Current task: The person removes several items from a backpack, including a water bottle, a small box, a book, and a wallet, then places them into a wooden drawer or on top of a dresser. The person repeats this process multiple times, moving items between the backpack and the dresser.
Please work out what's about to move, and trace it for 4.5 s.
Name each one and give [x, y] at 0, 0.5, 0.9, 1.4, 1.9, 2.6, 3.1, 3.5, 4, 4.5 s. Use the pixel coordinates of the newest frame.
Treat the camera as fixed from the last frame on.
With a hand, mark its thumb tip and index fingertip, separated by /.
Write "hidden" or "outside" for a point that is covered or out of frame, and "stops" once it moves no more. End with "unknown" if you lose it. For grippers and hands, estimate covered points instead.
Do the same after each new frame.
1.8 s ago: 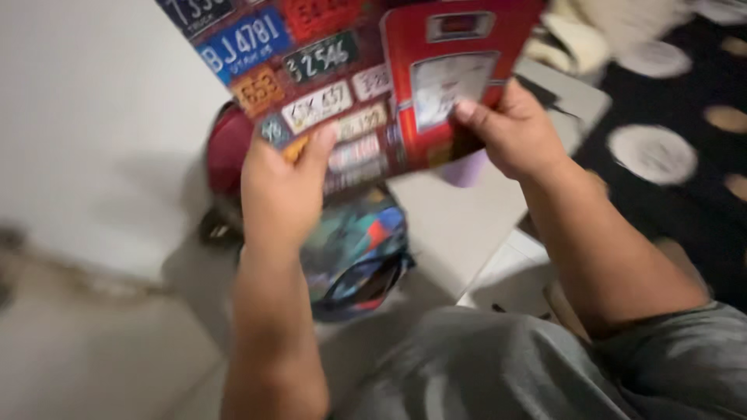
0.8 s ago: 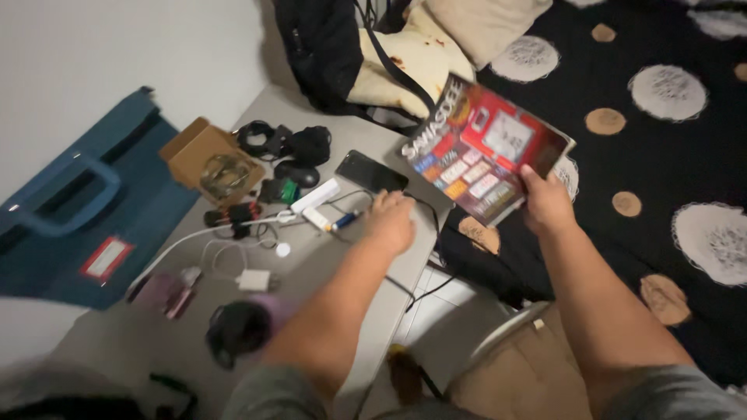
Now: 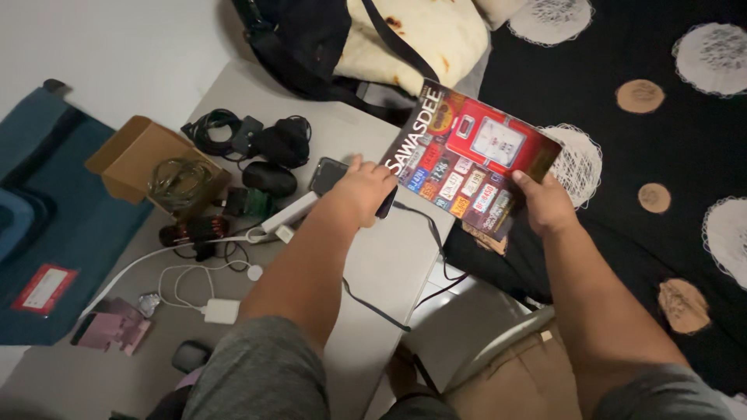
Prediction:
Sawasdee magazine: [473, 160] [397, 184] [399, 174] [445, 109] stops
black smartphone: [347, 183] [354, 188] [344, 194] [372, 182] [399, 171] stops
left hand: [369, 214]/[391, 183] [368, 228]/[397, 190] [377, 225]/[400, 191] [299, 411]/[291, 337] outside outside outside outside outside outside
right hand: [517, 174]/[514, 161] [430, 205]/[434, 209] [452, 189]/[468, 196] outside unknown

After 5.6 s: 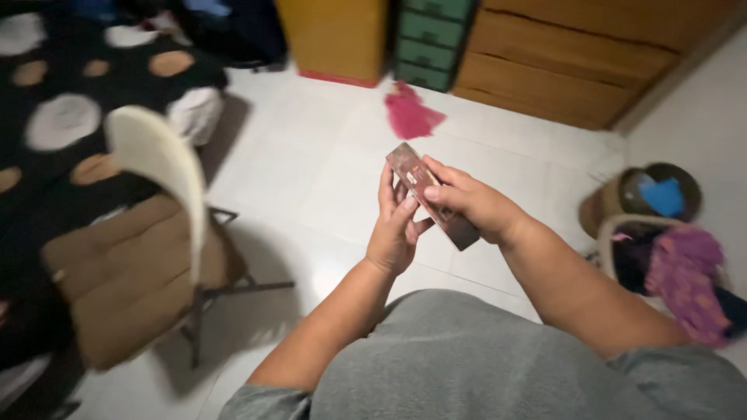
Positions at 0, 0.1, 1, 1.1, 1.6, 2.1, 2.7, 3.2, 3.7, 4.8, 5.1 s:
small Coup card game box: [432, 196] [458, 182] [582, 35] [600, 20] outside outside outside outside outside outside outside
left hand: [411, 197]/[389, 158] [444, 182]/[419, 147] [571, 25]/outside [592, 8]/outside outside outside outside outside outside outside outside
right hand: [431, 191]/[417, 161] [461, 174]/[447, 152] [588, 12]/[591, 10] outside outside outside outside outside outside outside outside

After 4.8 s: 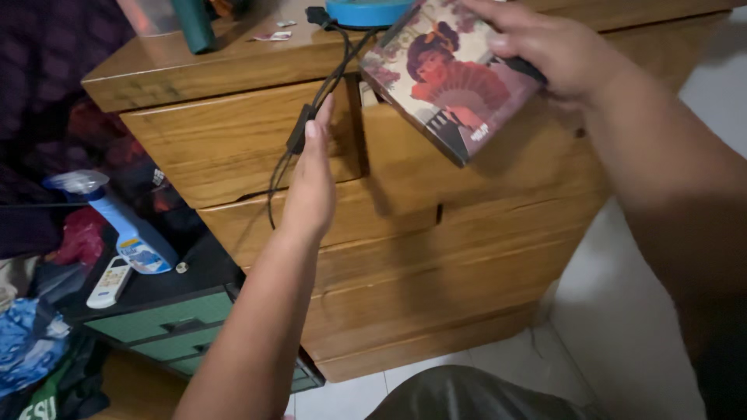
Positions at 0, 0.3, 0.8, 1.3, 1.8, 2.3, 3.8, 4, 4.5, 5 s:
small Coup card game box: [453, 77] [475, 94] [481, 45] [472, 55] [478, 75] [455, 32] [436, 76] [419, 63] [385, 85] [385, 85]
wooden dresser drawer: [473, 146] [485, 174] [472, 144] [452, 73] [445, 84] [445, 84] [445, 84] [445, 84] [422, 79] [423, 119]
left hand: [312, 126]/[327, 99] [336, 116]/[358, 95] [379, 106]/[393, 118] [341, 71]/[403, 106] [383, 40]/[397, 85] [428, 112]/[416, 122] [426, 86]/[412, 102] [426, 66]/[407, 86] [413, 111]/[404, 79] [387, 82]/[367, 110]
right hand: [495, 46]/[459, 11] [525, 66]/[495, 23] [533, 21]/outside [507, 50]/[492, 44] [512, 53]/[493, 46] [511, 60]/[502, 23] [450, 126]/[447, 113] [431, 119]/[422, 113] [474, 100]/[451, 97] [426, 110]/[436, 79]

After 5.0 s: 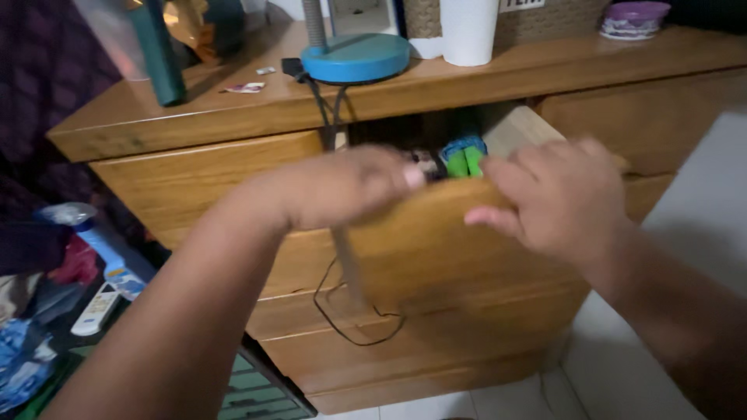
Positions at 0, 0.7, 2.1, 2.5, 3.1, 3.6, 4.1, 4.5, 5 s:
wooden dresser drawer: [473, 239] [444, 210] hidden hidden hidden hidden hidden hidden hidden
left hand: [422, 179]/[392, 198] [385, 243]/[358, 184] unknown
right hand: [476, 217]/[495, 168] [413, 251]/[403, 204] unknown

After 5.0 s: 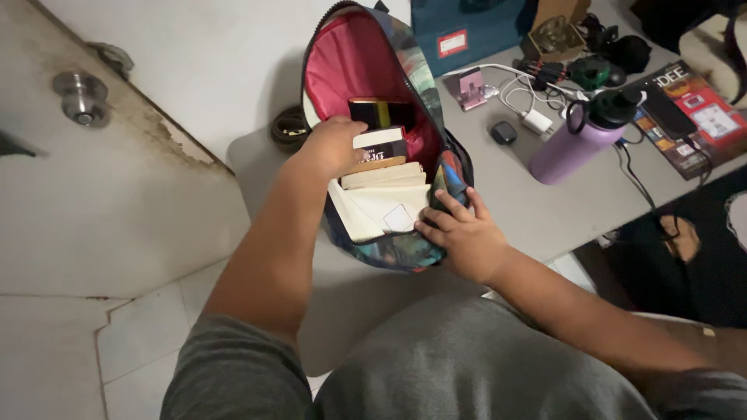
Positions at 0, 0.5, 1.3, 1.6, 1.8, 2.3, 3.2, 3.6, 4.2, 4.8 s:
multicolored backpack with pink lining: [385, 146] [388, 145] [402, 158] [394, 148] [394, 148] [394, 148] hidden hidden hidden hidden
Dracula paperback book: [373, 147] [375, 153] [339, 87] [329, 123] [405, 155] [545, 221] outside hidden hidden hidden
left hand: [362, 157]/[363, 126] [373, 142]/[371, 141] [300, 80]/[277, 63] [257, 153]/[260, 143] [372, 220]/[333, 189] [491, 273]/[483, 216] outside unknown
right hand: [446, 261]/[416, 224] [449, 260]/[417, 221] [446, 275]/[428, 225] [427, 227]/[414, 191] [492, 158]/[434, 151] [579, 254]/[559, 195] unknown

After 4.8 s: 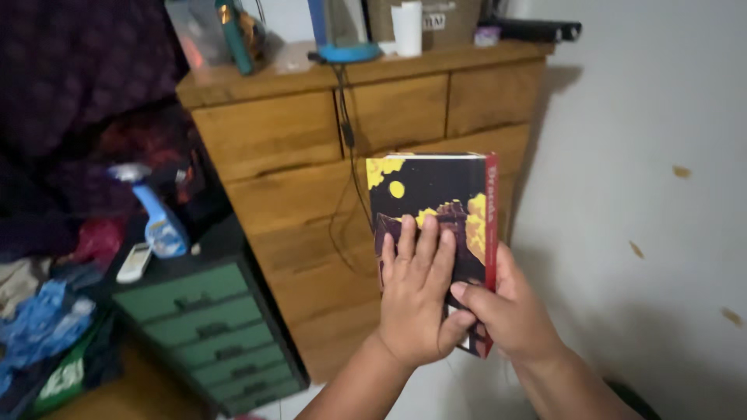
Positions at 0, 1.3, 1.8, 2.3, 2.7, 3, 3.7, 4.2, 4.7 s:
Dracula paperback book: [434, 239] outside outside outside outside [378, 1] outside outside outside
gooseneck desk lamp with blue base: [348, 51] [389, 48] [363, 51] [359, 48] [359, 47] [360, 48] [360, 49] [360, 46] [364, 40]
left hand: [479, 311]/[448, 230] outside outside outside outside outside outside outside outside/[348, 4]
right hand: [462, 283]/[462, 233] outside outside outside [374, 18]/[384, 20] [375, 19]/[379, 23] [385, 37]/[381, 32] [381, 45]/[378, 43] [375, 55]/[375, 41]

